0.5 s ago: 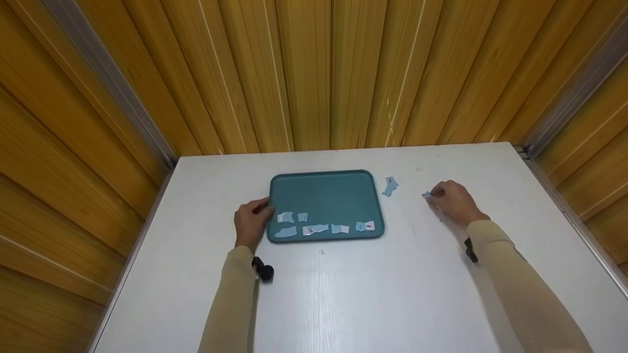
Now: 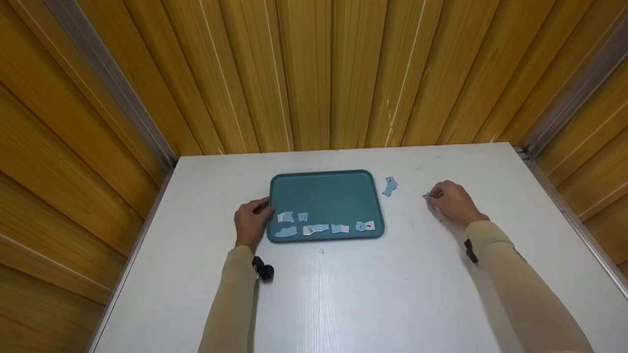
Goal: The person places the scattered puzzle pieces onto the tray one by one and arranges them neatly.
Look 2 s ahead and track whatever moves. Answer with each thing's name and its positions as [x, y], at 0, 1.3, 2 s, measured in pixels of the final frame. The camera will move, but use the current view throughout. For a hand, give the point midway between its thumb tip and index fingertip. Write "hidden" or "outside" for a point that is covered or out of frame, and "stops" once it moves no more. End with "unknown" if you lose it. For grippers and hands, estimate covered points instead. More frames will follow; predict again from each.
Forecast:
small light blue paper piece: [427, 196] [427, 197] [396, 193]
right hand: [435, 201] [433, 201] [403, 196]

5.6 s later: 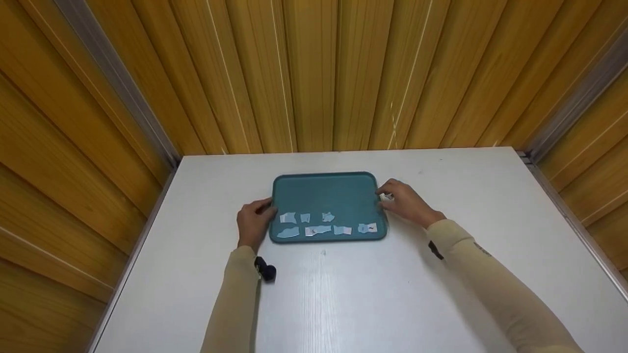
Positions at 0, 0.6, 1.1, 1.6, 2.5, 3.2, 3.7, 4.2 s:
long light blue paper piece: hidden [392, 190] [392, 190] [396, 195] [391, 194] [397, 197] [391, 190] [372, 194]
right hand: [383, 202] [401, 194] [401, 190] [402, 193] [403, 200] [407, 205] [400, 196] [383, 200]

